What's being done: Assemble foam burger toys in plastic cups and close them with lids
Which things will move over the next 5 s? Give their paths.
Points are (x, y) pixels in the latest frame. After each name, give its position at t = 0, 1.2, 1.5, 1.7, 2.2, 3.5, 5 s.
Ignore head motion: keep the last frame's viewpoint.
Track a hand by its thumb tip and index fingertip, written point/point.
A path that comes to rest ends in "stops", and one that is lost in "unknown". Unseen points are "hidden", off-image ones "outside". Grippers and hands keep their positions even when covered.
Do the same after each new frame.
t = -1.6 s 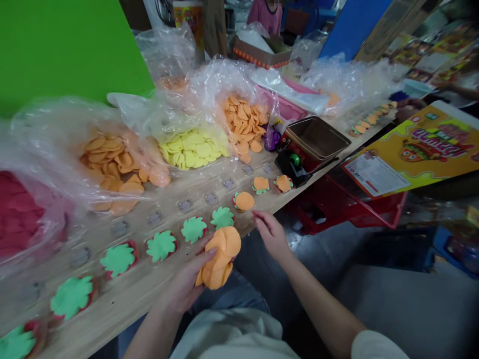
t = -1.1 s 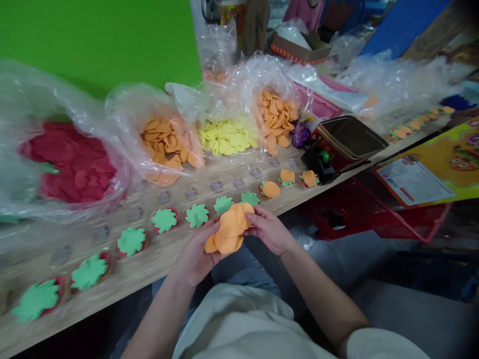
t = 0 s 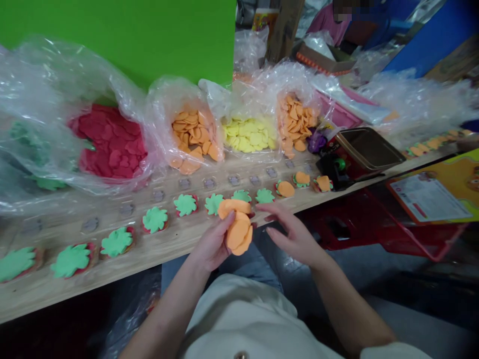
stack of orange foam slices: (237, 225) (249, 234) (267, 221) (261, 221) (225, 244) (226, 222) (254, 206)
left hand: (237, 215)/(245, 211) (254, 222)/(256, 226) (273, 212)/(273, 215) (264, 210)/(264, 214) (233, 219)/(237, 217) (218, 217)/(220, 202) (224, 214)/(225, 189)
right hand: (265, 231)/(255, 208) (266, 192)/(264, 191) (275, 193)/(272, 184) (281, 206)/(274, 194) (256, 199)/(251, 203) (231, 213)/(229, 210) (257, 205)/(257, 200)

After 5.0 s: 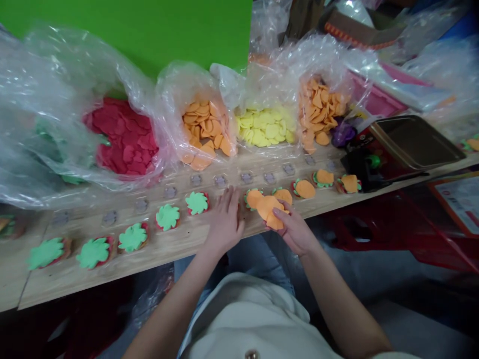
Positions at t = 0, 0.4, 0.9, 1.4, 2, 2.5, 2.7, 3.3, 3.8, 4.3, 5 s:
stack of orange foam slices: (271, 210) (271, 214) (269, 222) (250, 234) (234, 240) (240, 235) (237, 231) (238, 230) (234, 240) (220, 229) (239, 222)
orange foam slice: hidden hidden hidden hidden hidden hidden hidden hidden (210, 250) (207, 239) (197, 202)
left hand: (237, 216)/(239, 190) (235, 223)/(225, 198) (239, 225)/(236, 201) (240, 223)/(254, 216) (222, 229)/(234, 214) (219, 235)/(232, 224) (239, 244)/(235, 224) (226, 262)/(232, 252) (196, 268)/(197, 271) (191, 248)/(196, 237) (191, 201)/(190, 187)
right hand: (274, 210)/(273, 203) (274, 213)/(272, 207) (272, 220)/(270, 212) (255, 238)/(254, 217) (243, 256)/(243, 243) (251, 226)/(248, 225) (246, 226)/(241, 227) (242, 214)/(227, 224) (230, 234)/(221, 234) (208, 240)/(208, 234) (233, 222)/(232, 223)

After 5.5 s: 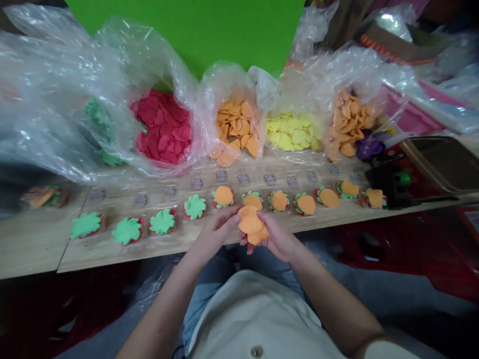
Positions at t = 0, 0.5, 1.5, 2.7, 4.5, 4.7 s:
stack of orange foam slices: (253, 226) (233, 235) (245, 233) (228, 244) hidden hidden
orange foam slice: hidden (210, 233) (194, 207) stops
left hand: (238, 216)/(243, 209) (206, 233)/(207, 230) (187, 208)/(185, 204) (215, 244)/(222, 238) unknown
right hand: (257, 211)/(242, 223) (240, 240)/(227, 235) (247, 241)/(237, 235) (234, 241)/(232, 236) (348, 219)/(343, 215) (351, 213)/(346, 209)

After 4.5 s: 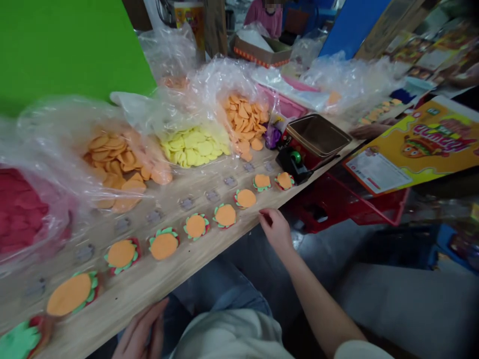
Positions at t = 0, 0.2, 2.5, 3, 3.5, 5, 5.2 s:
small bunch of orange foam slices: hidden hidden hidden (172, 195) (111, 253) outside outside
right hand: (262, 216)/(259, 213) (263, 209)/(260, 206) (250, 135)/(247, 125) (251, 142)/(252, 136) (233, 141)/(241, 131) outside outside

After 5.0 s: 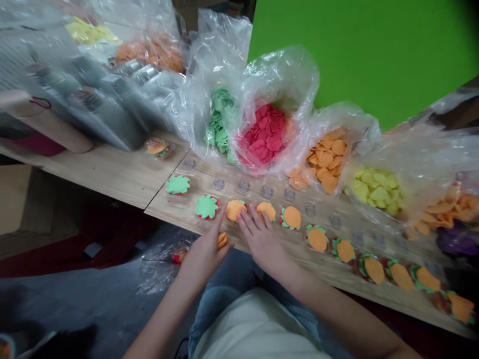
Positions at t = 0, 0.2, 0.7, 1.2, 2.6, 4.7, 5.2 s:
small bunch of orange foam slices: (222, 240) (211, 245) (201, 238) (172, 237) (191, 223) hidden hidden
left hand: (231, 245)/(225, 213) (218, 244)/(218, 226) (194, 229)/(201, 218) (177, 228)/(178, 217) (184, 236)/(185, 222) unknown
right hand: (248, 235)/(236, 217) (245, 233)/(233, 218) (211, 235)/(212, 231) (205, 202)/(203, 196) (190, 217)/(194, 215) (467, 230)/(466, 230) unknown

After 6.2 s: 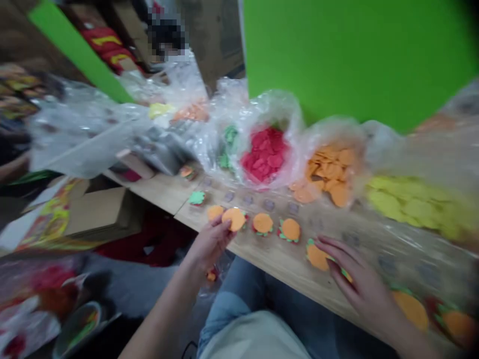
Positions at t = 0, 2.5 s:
left hand: (230, 221)/(231, 214) (348, 287)/(357, 295)
right hand: (331, 265)/(316, 246) outside

